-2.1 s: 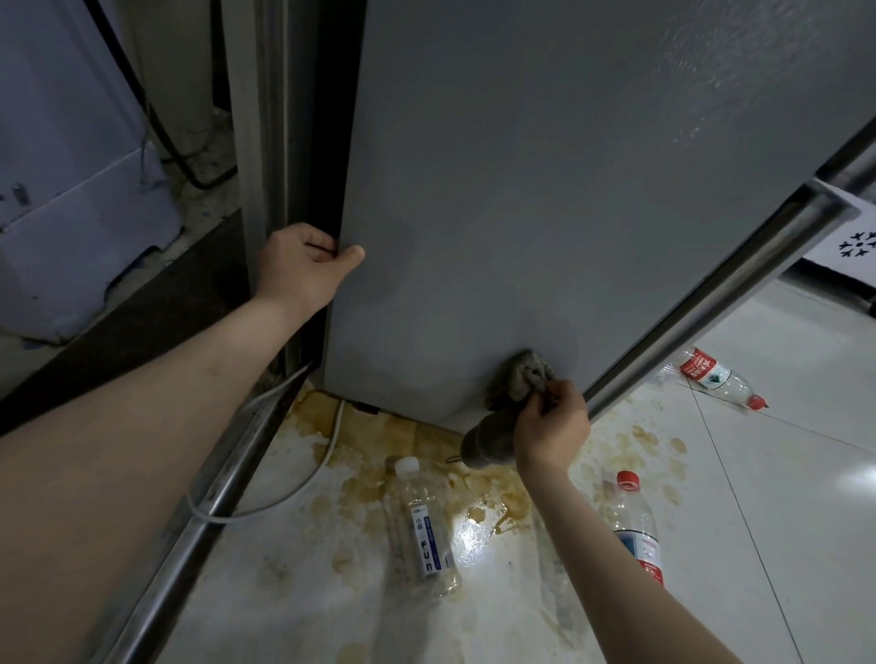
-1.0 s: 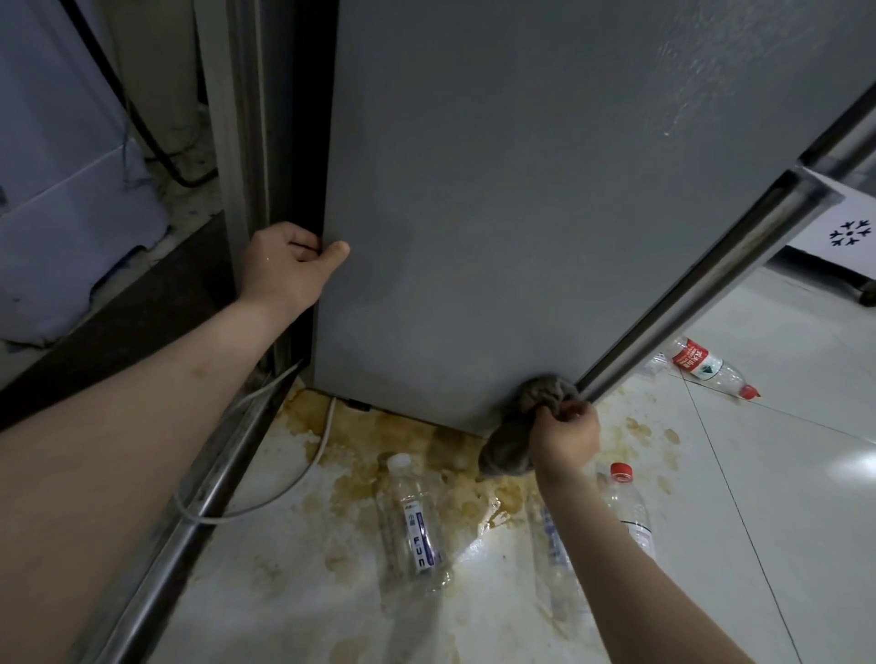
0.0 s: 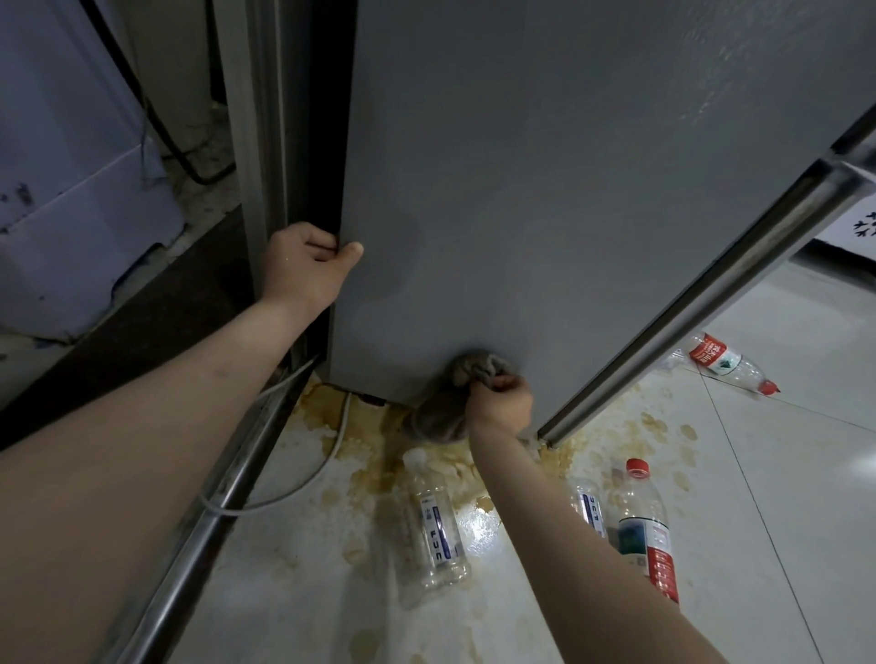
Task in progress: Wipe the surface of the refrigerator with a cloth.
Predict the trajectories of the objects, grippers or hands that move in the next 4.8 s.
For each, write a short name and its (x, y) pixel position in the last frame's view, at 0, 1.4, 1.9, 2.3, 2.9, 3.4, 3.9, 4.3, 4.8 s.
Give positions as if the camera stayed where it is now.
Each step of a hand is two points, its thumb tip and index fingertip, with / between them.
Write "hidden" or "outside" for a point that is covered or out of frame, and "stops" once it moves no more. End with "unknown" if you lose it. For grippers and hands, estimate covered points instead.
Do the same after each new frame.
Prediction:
gray-brown cloth: (456, 397) (475, 423) (503, 439) (456, 430) (455, 424) (451, 420) (459, 397) (458, 392) (434, 365)
left hand: (357, 239)/(337, 240) (353, 239)/(335, 240) (354, 238)/(338, 245) (355, 238)/(340, 245) (354, 236)/(338, 243) (344, 287)/(329, 282) (439, 451)/(414, 409) (430, 395)/(428, 388) (407, 358)/(403, 340)
right hand: (484, 386)/(490, 384) (499, 418)/(501, 411) (524, 434)/(528, 427) (467, 414)/(471, 418) (475, 411)/(481, 413) (466, 405)/(480, 406) (485, 384)/(488, 368) (483, 385)/(486, 374) (485, 403)/(503, 390)

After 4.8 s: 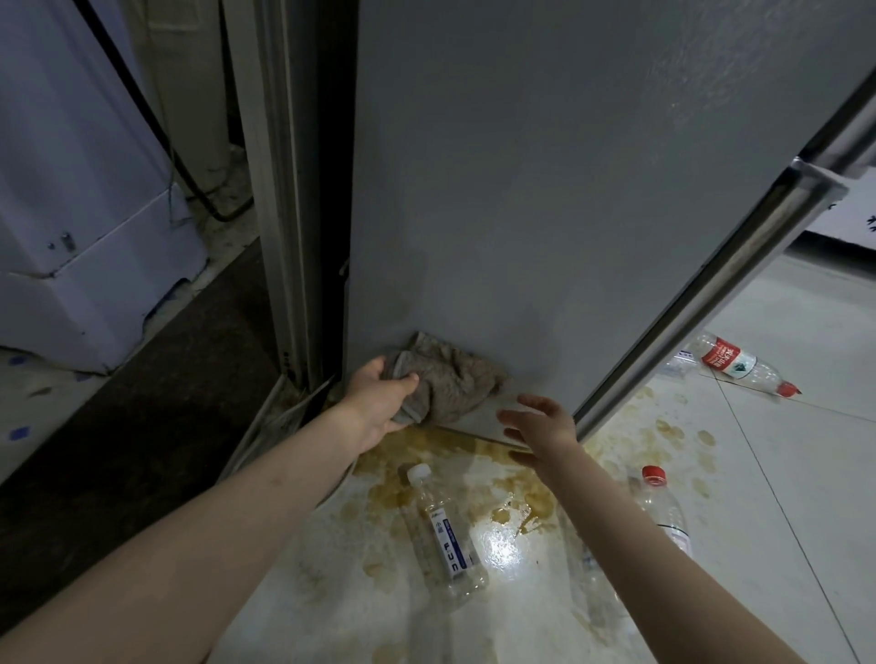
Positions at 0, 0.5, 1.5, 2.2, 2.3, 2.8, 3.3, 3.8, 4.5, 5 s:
gray-brown cloth: (443, 379) (424, 386) (451, 391) (465, 400) (460, 396) (451, 397) (442, 393) (430, 386) (416, 387) (421, 393)
left hand: (417, 374)/(413, 357) (423, 372)/(421, 358) (461, 371)/(452, 361) (471, 374)/(460, 368) (468, 384)/(455, 370) (463, 372)/(420, 376) (451, 377)/(423, 386) (438, 368)/(412, 377) (425, 367)/(397, 378) (432, 380)/(409, 385)
right hand: (495, 414)/(513, 401) (576, 396)/(633, 394) (619, 400)/(629, 398) (621, 406)/(628, 398) (622, 403)/(630, 397) (545, 393)/(578, 394) (547, 379)/(575, 399) (584, 397)/(624, 403) (573, 386)/(628, 393) (572, 387)/(626, 393)

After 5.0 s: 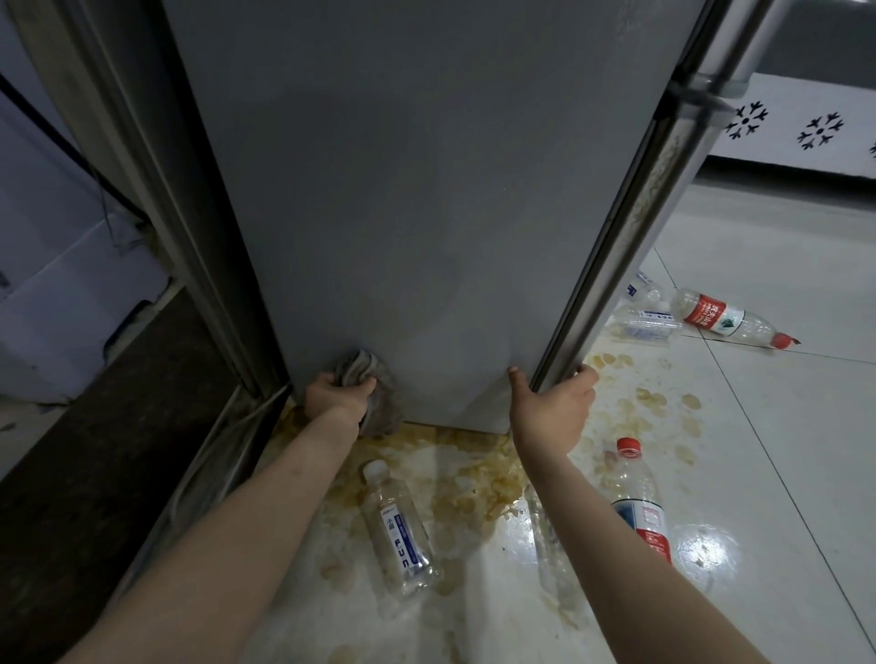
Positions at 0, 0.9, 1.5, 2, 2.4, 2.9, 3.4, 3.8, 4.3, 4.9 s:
gray-brown cloth: (367, 389) (375, 372) (371, 396) (368, 411) (363, 402) (356, 362) (354, 365) (346, 382) (347, 367) (345, 360)
left hand: (376, 374)/(354, 382) (385, 364)/(358, 371) (380, 389)/(356, 391) (377, 405)/(355, 407) (371, 392)/(349, 395) (363, 347)/(336, 353) (358, 350)/(333, 358) (353, 368)/(329, 376) (352, 357)/(328, 362) (352, 347)/(329, 356)
right hand: (515, 365)/(576, 366) (464, 386)/(526, 389) (473, 370)/(532, 379) (473, 372)/(529, 381) (487, 391)/(532, 381) (457, 393)/(511, 360) (456, 351)/(510, 353) (457, 364)/(520, 368) (465, 362)/(558, 362) (512, 378)/(574, 378)

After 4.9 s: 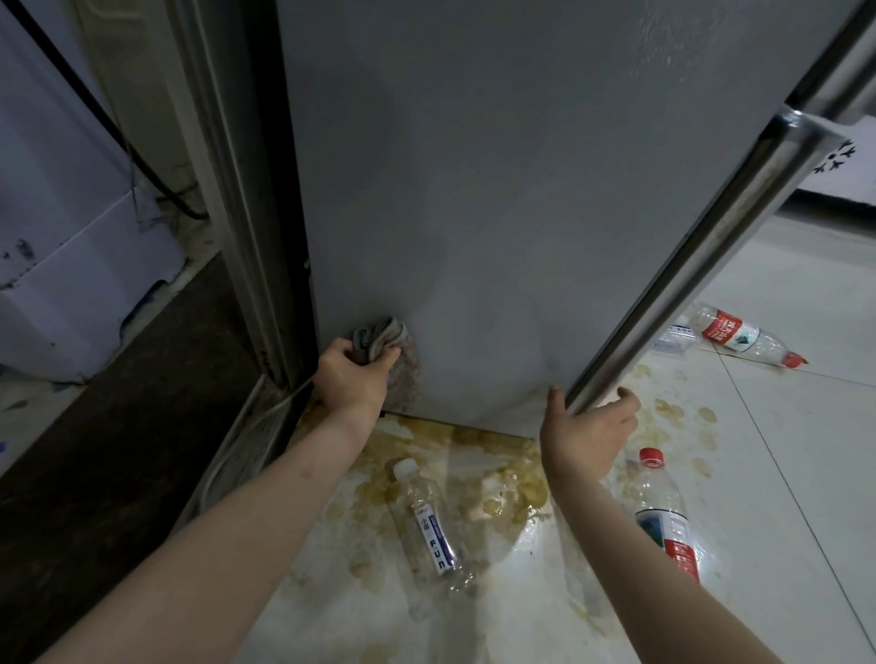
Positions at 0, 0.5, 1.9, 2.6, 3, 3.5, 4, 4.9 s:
gray-brown cloth: (389, 357) (389, 358) (374, 360) (369, 359) (368, 354) (363, 363) (356, 386) (357, 351)
left hand: (396, 344)/(373, 352) (397, 344)/(371, 354) (379, 345)/(355, 356) (370, 347)/(343, 355) (373, 343)/(346, 356) (364, 351)/(344, 361) (359, 376)/(332, 384) (365, 342)/(341, 346)
right hand: (555, 385)/(616, 388) (567, 373)/(618, 374) (553, 367)/(625, 372) (553, 366)/(629, 371) (550, 366)/(629, 374) (551, 367)/(636, 376) (550, 368)/(635, 376) (477, 393)/(516, 399)

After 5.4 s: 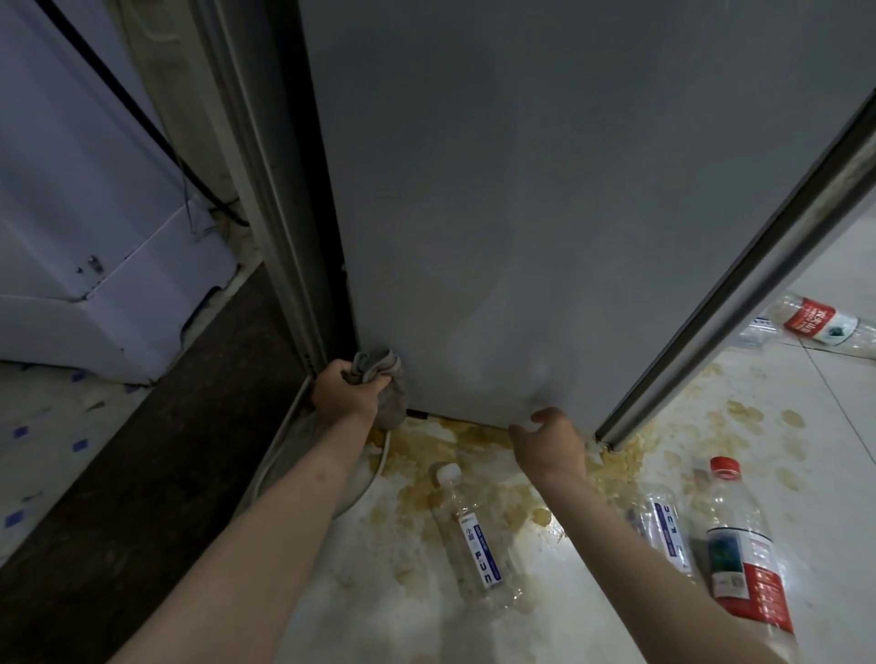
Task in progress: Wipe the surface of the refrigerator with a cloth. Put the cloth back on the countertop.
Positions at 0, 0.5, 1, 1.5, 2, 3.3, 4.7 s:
gray-brown cloth: (383, 385) (376, 393) (369, 326) (375, 269) hidden hidden hidden
left hand: (386, 372)/(365, 379) (380, 382)/(359, 385) (376, 319)/(354, 319) (393, 258)/(366, 249) outside unknown
right hand: (513, 422)/(532, 413) (506, 434)/(519, 426) (500, 443)/(518, 415) (514, 396)/(534, 326) outside/(620, 10) unknown

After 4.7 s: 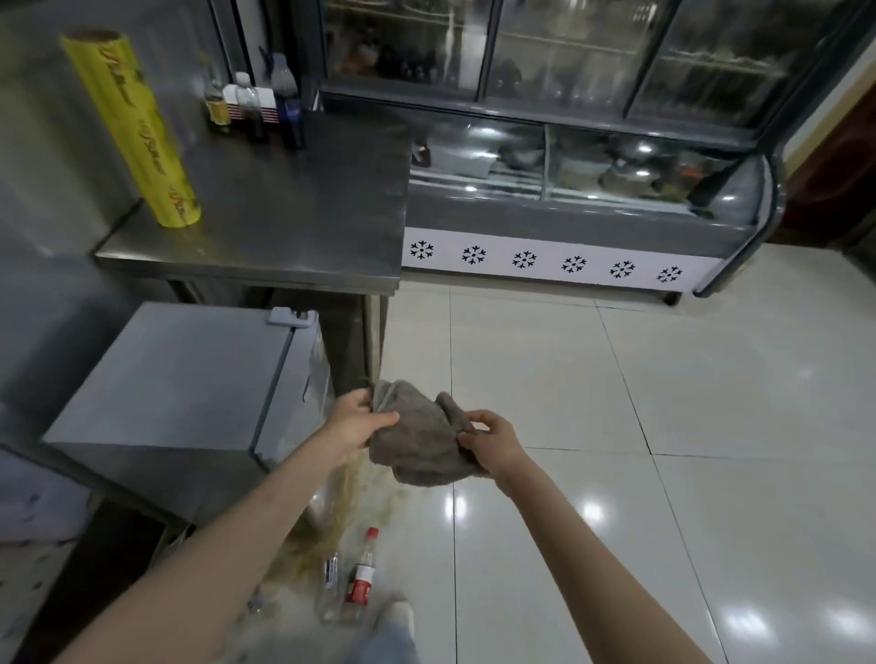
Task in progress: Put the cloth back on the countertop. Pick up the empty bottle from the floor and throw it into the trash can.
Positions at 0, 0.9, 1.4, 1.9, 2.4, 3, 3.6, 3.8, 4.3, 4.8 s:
gray-brown cloth: (420, 435) (457, 250) (396, 230) (360, 230) (357, 234) (359, 234) (359, 234) (359, 234) (359, 234) hidden
left hand: (400, 411)/(387, 395) (437, 247)/(418, 241) (380, 230)/(355, 229) (356, 232)/(329, 241) (362, 243)/(320, 237) (380, 256)/(351, 251) (445, 318)/(428, 316) (460, 329)/(451, 323) (472, 348)/(460, 349) (458, 381)/(446, 382)
right hand: (462, 438)/(456, 420) (489, 240)/(477, 230) (422, 216)/(411, 213) (380, 213)/(365, 212) (379, 233)/(356, 220) (402, 230)/(383, 219) (478, 286)/(462, 272) (494, 299)/(478, 287) (505, 326)/(496, 318) (487, 361)/(480, 353)

